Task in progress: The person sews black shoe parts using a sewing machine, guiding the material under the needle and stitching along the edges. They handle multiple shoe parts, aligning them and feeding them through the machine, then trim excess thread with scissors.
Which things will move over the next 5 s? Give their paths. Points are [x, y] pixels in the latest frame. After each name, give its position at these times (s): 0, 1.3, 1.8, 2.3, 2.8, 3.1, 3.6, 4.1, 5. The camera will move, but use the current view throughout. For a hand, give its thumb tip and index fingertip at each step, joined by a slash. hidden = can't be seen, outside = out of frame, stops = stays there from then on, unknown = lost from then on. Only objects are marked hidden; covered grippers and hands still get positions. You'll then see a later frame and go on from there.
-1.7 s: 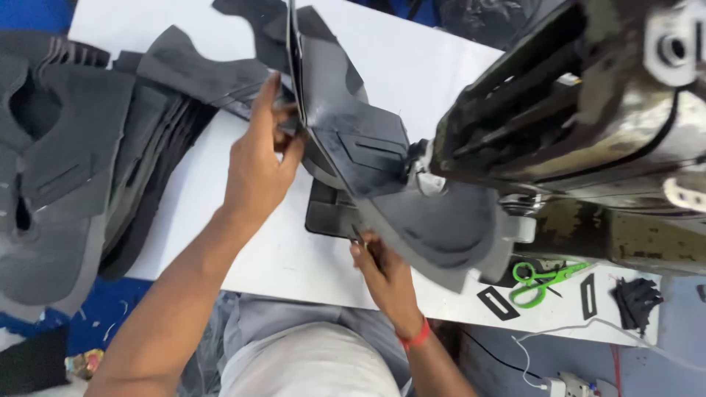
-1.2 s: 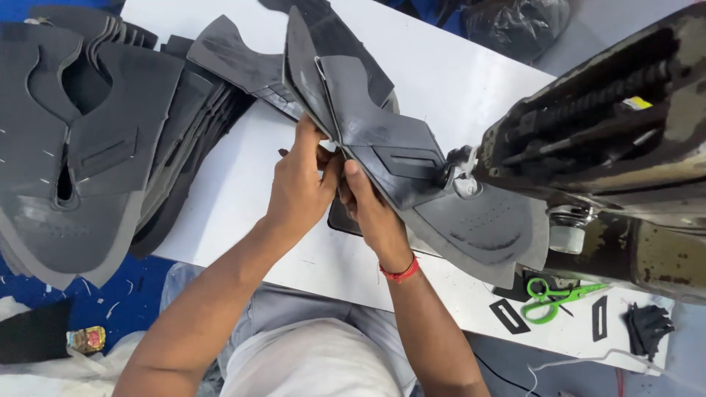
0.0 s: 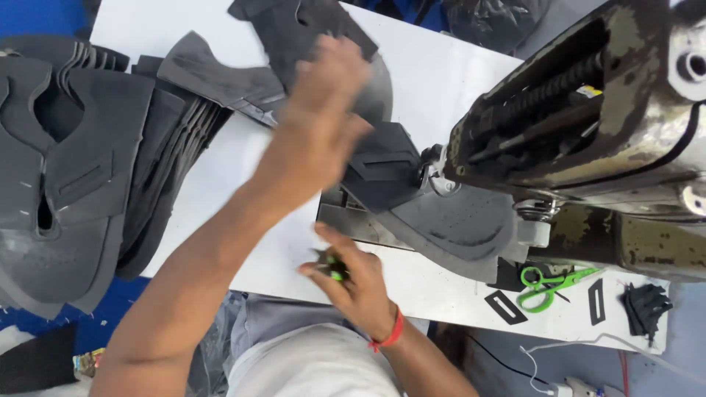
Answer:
green-handled thread snips: [330, 266] [460, 227] [470, 210] [452, 256] [459, 245] [467, 227] [470, 209] [511, 209] [470, 258]
black shoe upper: [320, 50] [326, 67] stops
black shoe upper: [414, 198] [409, 191] [412, 178] [367, 221] [376, 235] [384, 227] [387, 197] [377, 179] [403, 193]
left hand: [368, 126]/[358, 57] [420, 207]/[412, 141] [417, 157]/[417, 115] [441, 384]/[441, 369] [396, 212]/[401, 156] [402, 193]/[399, 144] [410, 161]/[415, 113] [447, 146]/[466, 140] [408, 193]/[405, 184]
right hand: [301, 281]/[307, 241] [433, 220]/[449, 192] [452, 193]/[449, 185] [419, 244]/[442, 206] [428, 237]/[446, 208] [438, 217]/[451, 192] [447, 191]/[447, 190] [488, 189]/[499, 176] [443, 246]/[460, 219]

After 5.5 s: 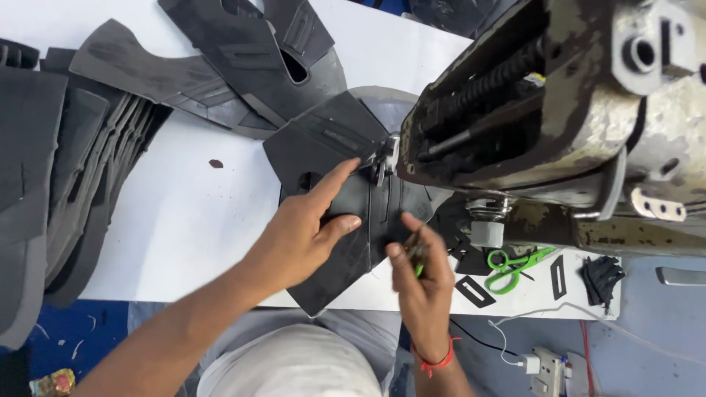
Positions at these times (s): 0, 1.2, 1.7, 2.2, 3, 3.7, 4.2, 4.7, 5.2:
green-handled thread snips: [416, 254] [445, 302] hidden hidden [468, 266] hidden hidden [377, 311] [374, 306]
black shoe upper: [353, 193] [371, 124] [350, 182] stops
small black slotted trim piece: hidden hidden hidden hidden hidden hidden hidden [367, 326] [346, 313]
left hand: [359, 224]/[353, 161] [376, 138]/[387, 74] [289, 276]/[289, 270] [296, 301]/[293, 292] [308, 308]/[293, 309] [306, 296]/[296, 300] [312, 303]/[300, 304] [355, 321]/[356, 308] [349, 317]/[340, 320]
right hand: [391, 248]/[405, 218] [422, 285]/[418, 281] outside/[468, 389] [499, 351]/[491, 336] [453, 256]/[454, 251] [425, 200]/[430, 178] [437, 211]/[442, 190] [360, 319]/[353, 287] [350, 318]/[350, 304]

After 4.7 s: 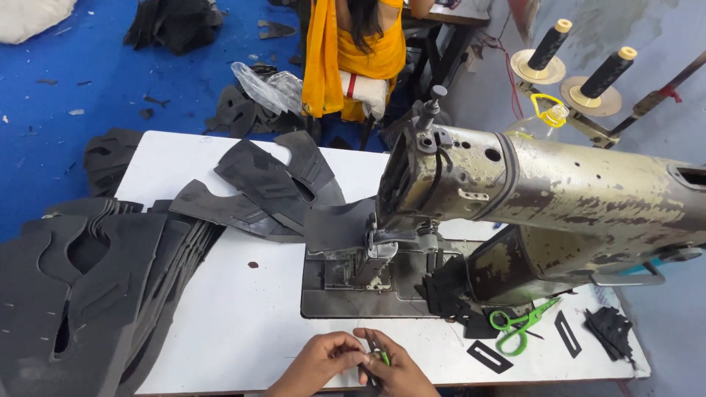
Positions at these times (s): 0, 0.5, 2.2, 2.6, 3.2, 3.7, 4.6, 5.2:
green-handled thread snips: [378, 351] [380, 365] hidden hidden [454, 358] [443, 347] [419, 338] [432, 318]
black shoe upper: [68, 309] [68, 309] [5, 283] [76, 310] [361, 342] [363, 342] [367, 315] [363, 308]
small black slotted trim piece: [371, 364] [353, 364] [349, 323] [371, 305] [414, 337] [400, 329] [376, 301] [365, 291]
left hand: [359, 355]/[359, 348] [353, 352]/[347, 360] [29, 273]/outside [60, 357]/[65, 333] [363, 319]/[359, 277] [347, 366]/[348, 302] [368, 302]/[372, 269] [359, 292]/[365, 266]
right hand: [363, 357]/[356, 334] [360, 378]/[359, 367] [366, 317]/[343, 313] [386, 309]/[384, 300] [426, 350]/[434, 337] [411, 339]/[415, 328] [388, 325]/[394, 311] [406, 311]/[399, 297]

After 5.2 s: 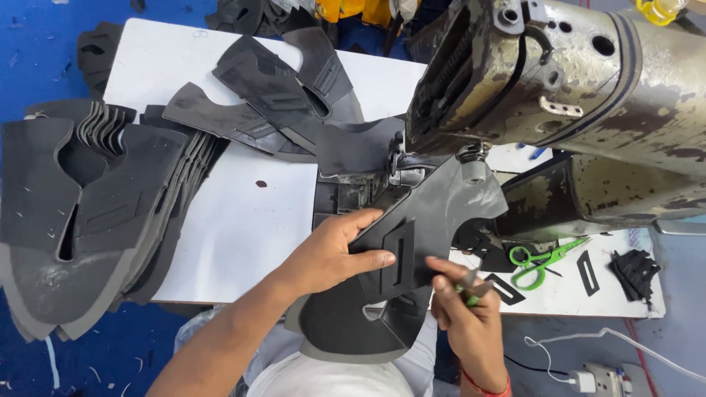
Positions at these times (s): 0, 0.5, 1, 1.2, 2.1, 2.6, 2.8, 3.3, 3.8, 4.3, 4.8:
green-handled thread snips: [471, 289] [430, 284] [419, 252] [418, 247] [417, 217] [421, 196] [423, 196] [409, 339] [382, 305] [384, 305] [335, 200]
black shoe upper: [359, 147] [359, 147] [359, 147] [359, 147] [359, 147] [359, 147] [359, 147] [331, 145] [301, 143] [298, 103] [257, 112]
black shoe upper: [392, 270] [385, 261] [369, 242] [369, 239] [364, 217] [360, 204] [361, 195] [383, 185] [381, 187] [381, 187] [382, 176]
small black slotted trim piece: [397, 256] [384, 253] [369, 225] [369, 221] [371, 185] [375, 167] [378, 161] [364, 149] [365, 152] [365, 152] [360, 164]
left hand: [392, 261]/[399, 227] [388, 245]/[386, 226] [378, 202]/[365, 206] [380, 196]/[367, 204] [382, 187]/[368, 145] [379, 176]/[379, 132] [377, 159]/[382, 129] [365, 165]/[346, 131] [330, 176]/[311, 151] [329, 129]/[323, 116] [299, 169]/[276, 130]
right hand: [441, 279]/[434, 261] [398, 279]/[398, 256] [382, 249]/[386, 228] [381, 242]/[385, 221] [384, 209]/[406, 187] [391, 187]/[409, 172] [395, 181]/[412, 172] [383, 332]/[390, 325] [358, 303]/[358, 302] [368, 300]/[362, 307] [335, 205]/[334, 216]

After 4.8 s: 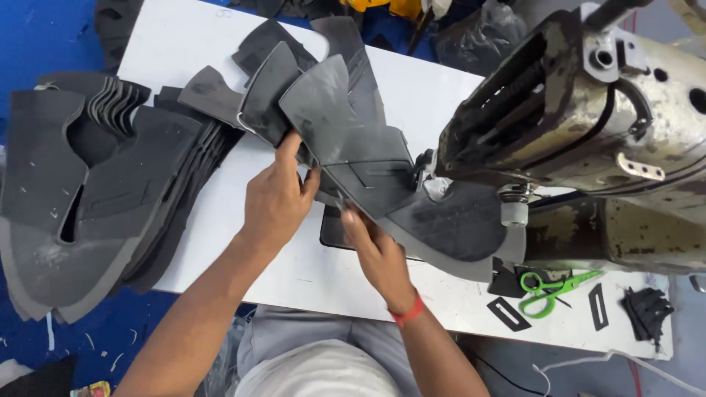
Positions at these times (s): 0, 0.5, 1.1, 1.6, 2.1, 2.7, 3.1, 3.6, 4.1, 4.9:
green-handled thread snips: [351, 210] hidden hidden [377, 261] [456, 227] [455, 238] [454, 220] [476, 232] [446, 243] [456, 221]
black shoe upper: [276, 105] [271, 113] [246, 80] [331, 80] stops
black shoe upper: [403, 187] [400, 188] [402, 181] [414, 192] [391, 210] [400, 203] [399, 187] [390, 173] [358, 226] [386, 214]
small black slotted trim piece: [383, 174] [381, 174] [383, 166] [384, 174] [397, 194] [404, 189] [411, 169] [402, 155] [407, 205] [416, 186]
left hand: [316, 172]/[296, 130] [315, 173]/[292, 132] [286, 136]/[258, 91] [392, 156]/[392, 115] [405, 213]/[400, 174] [411, 209]/[401, 165] [413, 197]/[405, 143] [386, 167]/[365, 177] [392, 228]/[386, 180] [396, 198]/[388, 150]
right hand: [351, 216]/[349, 225] [328, 181]/[318, 203] [298, 224]/[296, 227] [357, 255]/[373, 216] [438, 218]/[438, 197] [427, 225]/[436, 203] [427, 210]/[438, 189] [454, 216]/[469, 205] [416, 239]/[430, 209] [433, 211]/[439, 190]

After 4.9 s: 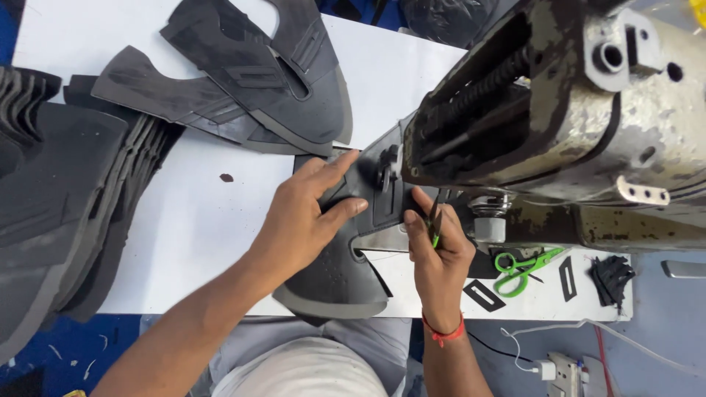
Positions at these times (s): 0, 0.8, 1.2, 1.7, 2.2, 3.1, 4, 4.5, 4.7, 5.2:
green-handled thread snips: [435, 226] [452, 215] [462, 209] [459, 232] [413, 274] [441, 213] hidden hidden [473, 242] [513, 350]
black shoe upper: [353, 232] [340, 192] [357, 170] [365, 190] [361, 207] [353, 178] [352, 127] stops
black shoe upper: [33, 221] [33, 221] [33, 221] [33, 221] [33, 221] [33, 221] [33, 221] [3, 230] outside [305, 330]
small black slotted trim piece: [386, 196] hidden hidden [405, 203] [389, 222] [386, 172] [388, 133] stops
small black slotted trim piece: hidden hidden hidden hidden hidden hidden hidden hidden [454, 231] [456, 348]
left hand: [365, 207]/[353, 150] [382, 151]/[406, 113] [384, 198]/[374, 172] [378, 212]/[372, 193] [366, 211]/[363, 180] [362, 180]/[367, 120] [263, 161]/[258, 127] outside outside [268, 338]/[260, 310]
right hand: [409, 216]/[415, 190] [447, 183]/[458, 174] [436, 198]/[448, 183] [435, 220]/[456, 200] [385, 264]/[400, 232] [419, 199]/[421, 193] [460, 195]/[462, 193] [460, 199]/[468, 201] [453, 223]/[458, 229] [473, 338]/[489, 329]

